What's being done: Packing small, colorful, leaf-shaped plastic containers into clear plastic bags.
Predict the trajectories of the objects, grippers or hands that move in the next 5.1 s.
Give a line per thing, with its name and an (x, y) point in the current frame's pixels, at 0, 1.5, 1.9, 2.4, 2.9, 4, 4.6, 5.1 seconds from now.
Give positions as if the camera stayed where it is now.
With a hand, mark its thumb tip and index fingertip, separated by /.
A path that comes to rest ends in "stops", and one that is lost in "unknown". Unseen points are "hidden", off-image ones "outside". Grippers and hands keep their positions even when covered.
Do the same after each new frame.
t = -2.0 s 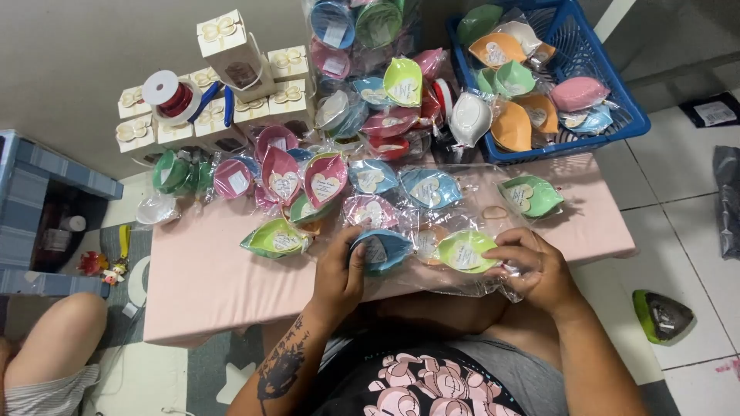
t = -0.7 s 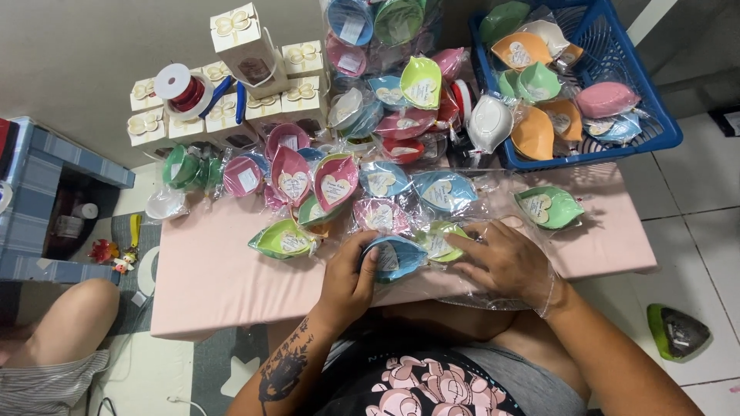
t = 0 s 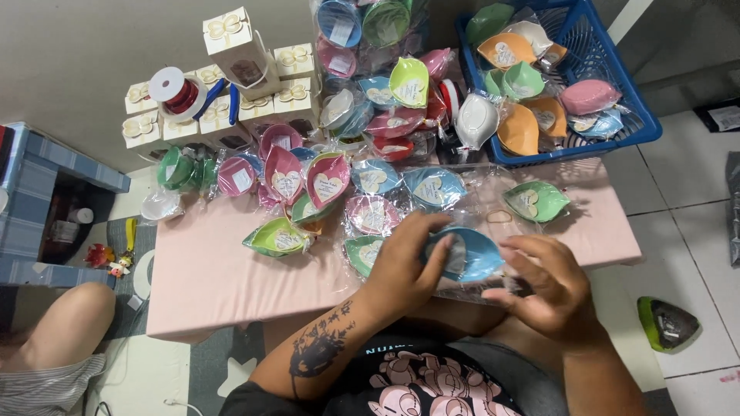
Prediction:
blue leaf dish: (465, 254) (425, 231) (436, 238) (436, 238) (436, 238) (436, 238) hidden hidden
pink leaf dish: (327, 179) (327, 179) (326, 175) (418, 213) (584, 253) (465, 232) (448, 242) (439, 233)
left hand: (449, 242)/(452, 225) (411, 252)/(409, 223) (333, 210)/(319, 182) (392, 240)/(391, 227) (455, 278)/(450, 241) (477, 250)/(482, 249) (399, 230)/(407, 211) (410, 256)/(412, 223)
right hand: (484, 299)/(508, 254) (450, 264)/(443, 241) (527, 262)/(527, 236) (524, 273)/(533, 232) (597, 281)/(602, 265) (509, 260)/(481, 243) (463, 270)/(463, 226) (445, 263)/(436, 238)

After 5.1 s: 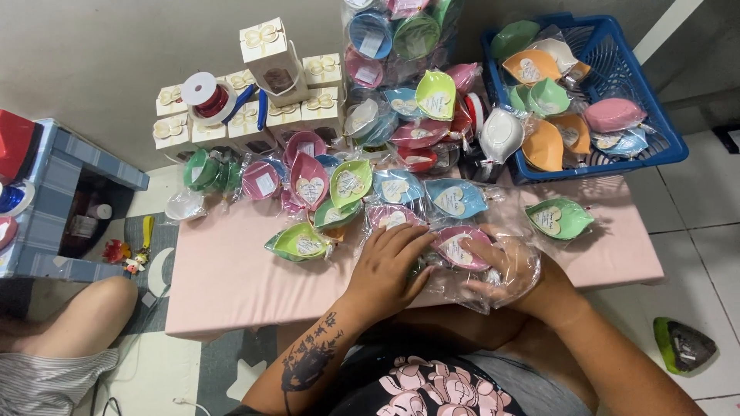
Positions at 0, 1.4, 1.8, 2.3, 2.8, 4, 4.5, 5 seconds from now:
pink leaf dish: (462, 247) (481, 248) stops
left hand: (433, 269)/(436, 236) (473, 233)/(475, 198) (475, 239)/(477, 203) (473, 235)/(479, 199) (480, 237)/(486, 200) stops
right hand: (467, 277)/(460, 252) (469, 282)/(482, 221) (482, 272)/(477, 241) (476, 265)/(483, 237) (480, 270)/(481, 227) (501, 273)/(485, 227) (686, 165)/(649, 162) (618, 126)/(605, 105)

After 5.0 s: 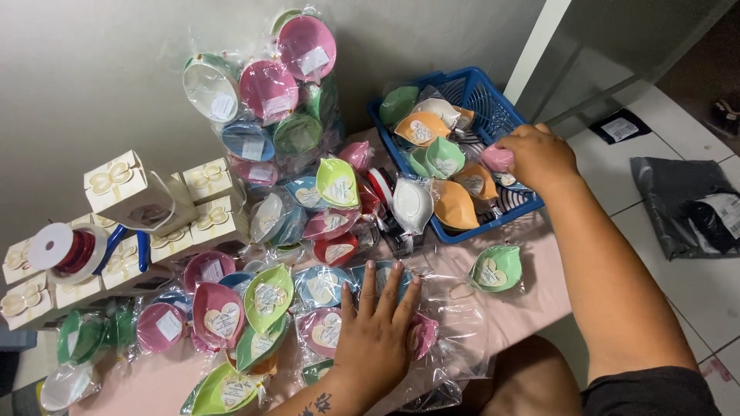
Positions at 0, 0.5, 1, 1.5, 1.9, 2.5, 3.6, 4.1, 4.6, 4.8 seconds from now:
large clear plastic bag: (391, 329) (392, 329) (392, 331) (389, 335) (389, 334) (394, 329) (394, 331) (387, 336) (396, 368) (396, 368)
pink leaf dish: (499, 158) (502, 164) (524, 149) (560, 193) (498, 265) stops
blue leaf dish: (521, 183) (521, 183) (521, 183) (521, 183) (521, 183) (507, 173) (536, 159) (531, 343) (472, 348) (483, 350)
left hand: (421, 324)/(416, 279) (419, 324)/(416, 278) (422, 325)/(417, 280) (421, 325)/(418, 282) (421, 326)/(417, 282) (420, 326)/(417, 280) (424, 327)/(418, 282) (426, 337)/(415, 283) (398, 350)/(399, 298) (371, 410)/(377, 380)
right hand: (514, 164)/(497, 147) (505, 189)/(496, 149) (550, 146)/(535, 136) (581, 195)/(571, 174) (515, 256)/(523, 229) (539, 163)/(513, 159) (544, 156)/(543, 136) (544, 330)/(546, 313) (495, 330)/(494, 308) (543, 302)/(538, 291)

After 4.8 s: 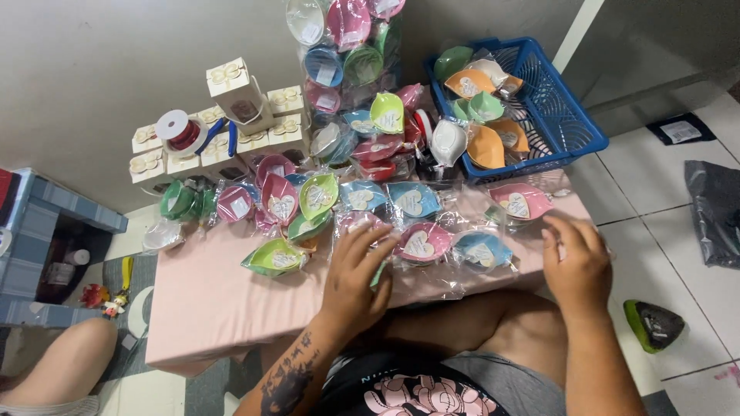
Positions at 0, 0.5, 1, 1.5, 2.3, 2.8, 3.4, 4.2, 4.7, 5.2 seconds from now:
large clear plastic bag: (410, 235) (403, 236) (411, 227) (419, 232) (424, 230) (419, 231) (418, 234) (411, 228) (412, 225) (411, 219)
pink leaf dish: (520, 202) (520, 203) (517, 205) (516, 207) (509, 235) hidden hidden hidden hidden (384, 219)
left hand: (387, 265)/(397, 235) (439, 295)/(445, 282) (492, 262)/(495, 242) (485, 227)/(516, 225) (481, 220)/(484, 224) (488, 219)/(488, 229) (501, 234)/(510, 224) (436, 259)/(436, 253) (437, 256)/(447, 253) (449, 251)/(450, 256)
right hand: (551, 232)/(548, 220) (552, 213)/(542, 192) (552, 207)/(532, 195) (552, 215)/(535, 212) (533, 242)/(521, 240) (498, 244)/(493, 237) (469, 245)/(469, 243) (441, 243)/(449, 206) (443, 254)/(437, 221) (431, 241)/(421, 227)

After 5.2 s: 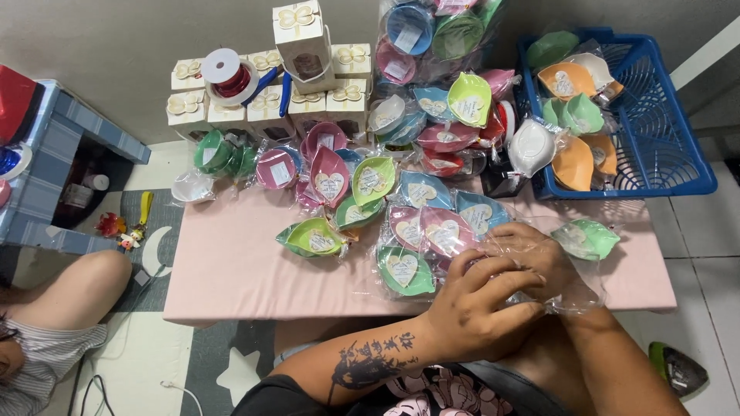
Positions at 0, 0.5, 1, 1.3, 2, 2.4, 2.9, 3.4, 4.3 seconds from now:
pink leaf dish: (446, 231) (433, 222) (442, 215) (444, 215) (440, 221) (438, 215) (437, 210) (435, 210) (428, 204)
lime green leaf dish: (311, 238) (311, 238) (316, 239) (312, 246) (318, 272) stops
left hand: (540, 304)/(537, 307) (545, 302)/(545, 291) (403, 259)/(398, 229) (390, 251)/(385, 222) (406, 257)/(406, 232) (427, 247)/(409, 202) (425, 237)/(415, 212) (426, 230)/(429, 230) (426, 228)/(426, 226)
right hand: (496, 268)/(486, 249) (486, 252)/(477, 242) (493, 247)/(496, 249) (471, 242)/(483, 252) (474, 240)/(472, 233) (467, 242)/(469, 239) (467, 231)/(457, 221) (459, 226)/(452, 220) (454, 244)/(438, 229)

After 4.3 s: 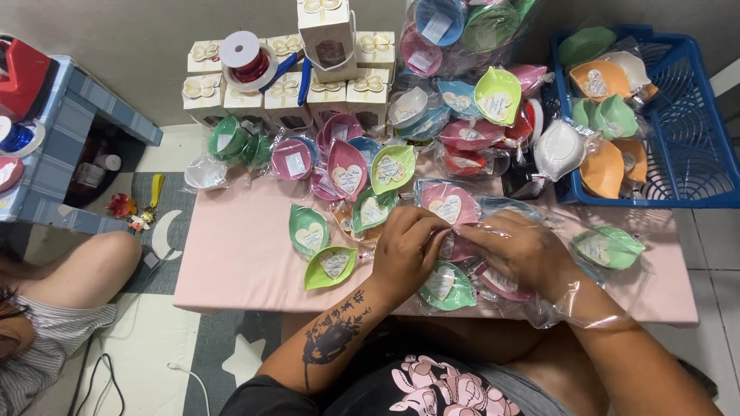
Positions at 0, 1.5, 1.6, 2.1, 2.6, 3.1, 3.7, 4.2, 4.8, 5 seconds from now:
left hand: (446, 229)/(446, 227) (439, 226)/(434, 214) (436, 225)/(428, 210) (432, 234)/(426, 211) (435, 233)/(439, 201) (437, 232)/(438, 205) (457, 246)/(464, 215) stops
right hand: (473, 246)/(457, 230) (478, 248)/(475, 225) (480, 244)/(474, 221) (480, 238)/(473, 216) (483, 241)/(480, 221) (481, 240)/(473, 211) (477, 243)/(471, 212) (584, 261)/(568, 236) (617, 275)/(623, 257) (617, 274)/(620, 263)

